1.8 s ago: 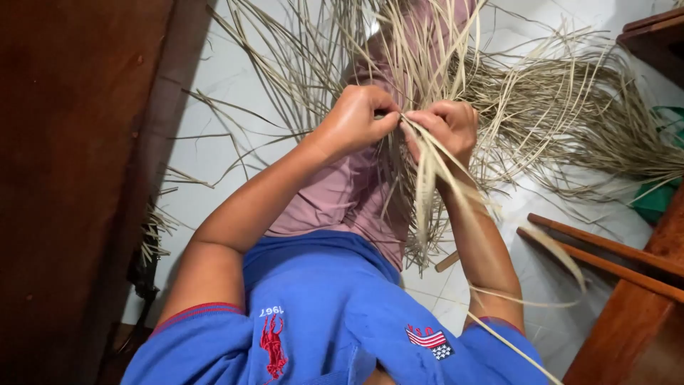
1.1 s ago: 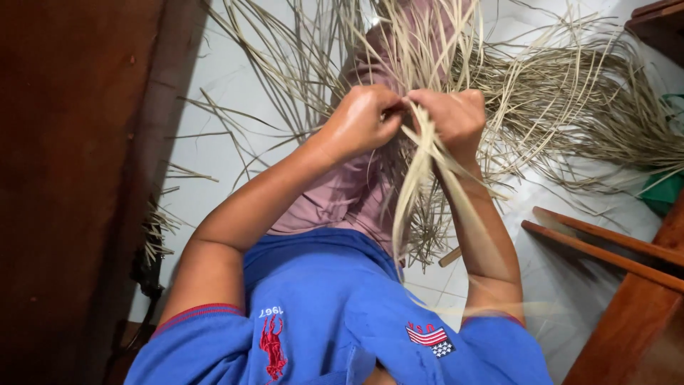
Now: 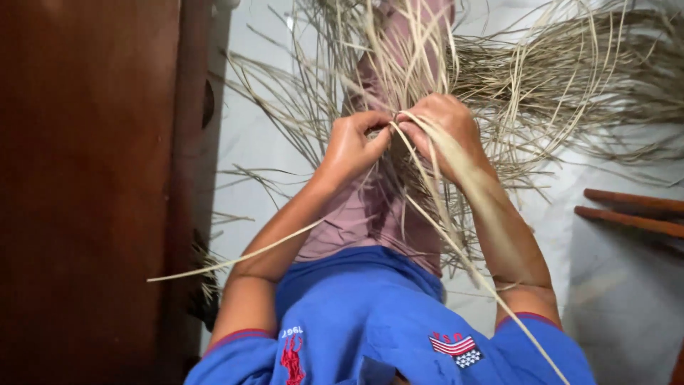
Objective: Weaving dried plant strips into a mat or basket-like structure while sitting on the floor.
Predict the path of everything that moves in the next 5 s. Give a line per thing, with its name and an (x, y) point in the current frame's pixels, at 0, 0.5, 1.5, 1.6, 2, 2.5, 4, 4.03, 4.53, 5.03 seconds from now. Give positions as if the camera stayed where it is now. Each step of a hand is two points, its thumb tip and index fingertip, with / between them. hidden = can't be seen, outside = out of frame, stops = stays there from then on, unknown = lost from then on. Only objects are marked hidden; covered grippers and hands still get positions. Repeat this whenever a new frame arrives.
partly woven mat of dried strips: (393, 126) (408, 134) (414, 137) (412, 137) (418, 134) (420, 135) (421, 131) (420, 132) (410, 133) (402, 128)
left hand: (391, 135)/(395, 125) (391, 138)/(395, 128) (398, 138)/(395, 139) (392, 142)/(390, 141) (401, 138)/(398, 135) (410, 140)/(407, 127) (410, 140)/(408, 135) (411, 138)/(409, 133) (406, 132)/(397, 122) (407, 119)/(404, 121)
right hand: (403, 124)/(403, 119) (402, 140)/(405, 135) (409, 149)/(410, 145) (410, 145)/(411, 141) (412, 140)/(415, 137) (416, 135)/(416, 135) (422, 127)/(426, 125) (422, 128)/(427, 122) (389, 184)/(405, 150) (411, 155)/(401, 155)

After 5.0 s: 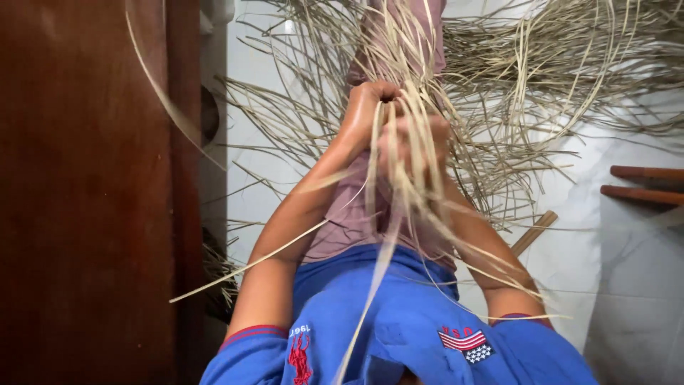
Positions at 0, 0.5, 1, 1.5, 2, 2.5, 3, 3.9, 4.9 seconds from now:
partly woven mat of dried strips: (395, 111) (398, 112) (399, 115) (400, 122) (398, 120) (394, 112) (421, 114) (416, 119) (416, 119)
single long dried plant strip: hidden hidden hidden hidden hidden hidden hidden (552, 40) (562, 73)
left hand: (407, 102)/(405, 104) (409, 89)/(401, 100) (412, 87)/(404, 91) (409, 89)/(404, 91) (410, 94)/(408, 64) (301, 21)/(312, 29) (410, 116)/(394, 122) (362, 100)/(358, 83) (473, 79)/(473, 72)
right hand: (412, 138)/(400, 139) (546, 114)/(569, 73) (389, 191)/(399, 136) (368, 167)/(405, 147) (361, 169)/(404, 114) (386, 164)/(407, 128) (400, 182)/(421, 148) (555, 52)/(560, 59) (608, 93)/(602, 88)

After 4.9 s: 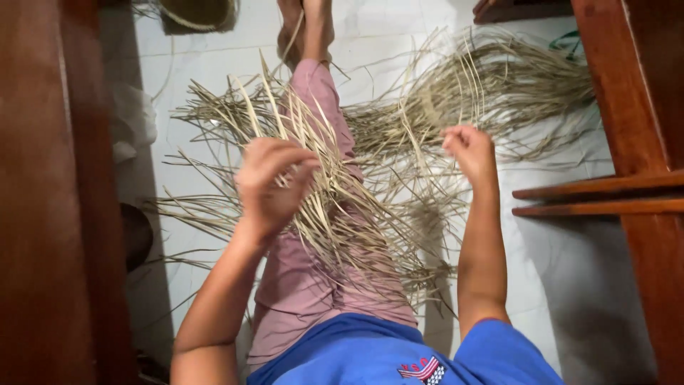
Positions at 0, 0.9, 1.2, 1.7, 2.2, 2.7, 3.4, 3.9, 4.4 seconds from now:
partly woven mat of dried strips: (318, 182) (318, 182) (318, 182) (318, 182) (318, 182) (318, 182) (318, 182) (318, 182) (308, 190)
single long dried plant strip: (411, 134) (363, 160) (350, 160) (365, 179) (313, 204) (384, 161) (332, 182) (298, 186) (313, 179)
left hand: (318, 159)/(316, 155) (351, 177)/(345, 178) (339, 171)/(339, 171) (286, 248)/(309, 262) (5, 329)/(23, 285) (336, 189)/(346, 176) (189, 230)/(195, 219) (246, 196)/(229, 185) (287, 195)/(289, 199)
right hand: (445, 141)/(440, 138) (371, 171)/(371, 156) (348, 172)/(350, 162) (447, 124)/(446, 121) (517, 133)/(510, 124) (440, 144)/(441, 128) (482, 145)/(474, 141) (308, 191)/(305, 182) (345, 159)/(345, 154)

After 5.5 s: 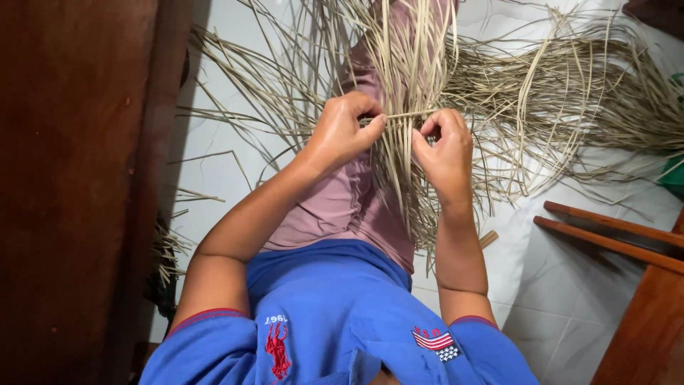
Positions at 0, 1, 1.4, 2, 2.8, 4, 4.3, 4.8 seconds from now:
left hand: (384, 121)/(381, 122) (383, 126)/(382, 129) (381, 122)/(381, 125) (376, 133)/(378, 131) (384, 127)/(386, 125) (384, 126)/(385, 122) stops
right hand: (409, 132)/(426, 134) (393, 122)/(397, 116) (394, 112)/(393, 108) (390, 112)/(386, 111) (400, 110)/(397, 111) (396, 117)/(396, 117) (393, 125)/(398, 118) (395, 132)/(402, 130)

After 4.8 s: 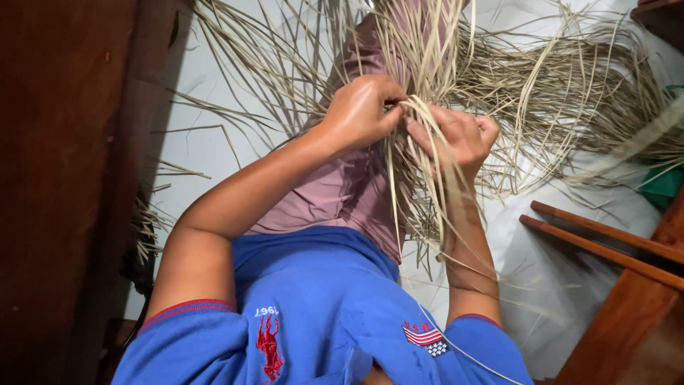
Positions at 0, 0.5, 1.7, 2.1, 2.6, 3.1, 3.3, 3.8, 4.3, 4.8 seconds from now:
left hand: (399, 111)/(399, 109) (404, 112)/(413, 108) (394, 108)/(401, 111) (404, 109)/(414, 111) (402, 106)/(412, 107) (392, 106)/(404, 106) (410, 112)/(405, 113) (403, 109)/(411, 112) (414, 104)/(410, 101) (426, 87)/(423, 92)
right hand: (409, 124)/(416, 122) (416, 96)/(419, 95) (414, 116)/(422, 106) (421, 97)/(426, 96) (411, 107)/(419, 99) (407, 119)/(414, 114) (429, 79)/(432, 92) (421, 109)/(430, 110) (392, 157)/(389, 159) (382, 147)/(390, 165)

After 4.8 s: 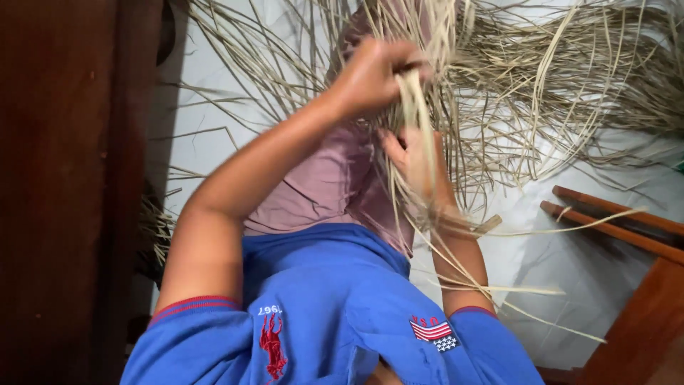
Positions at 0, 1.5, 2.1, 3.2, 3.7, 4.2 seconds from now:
partly woven mat of dried strips: (413, 107) (463, 113) stops
single long dried plant strip: hidden (576, 79) (584, 61) (662, 85) (662, 89) (653, 99)
left hand: (428, 67)/(425, 73) (398, 88)/(396, 70) (396, 69)/(397, 66) outside outside (640, 77)/(633, 86)
right hand: (384, 135)/(394, 153) (570, 119)/(574, 121) (561, 95)/(561, 98) (613, 139)/(618, 136) (598, 153)/(610, 150) (638, 93)/(640, 83)

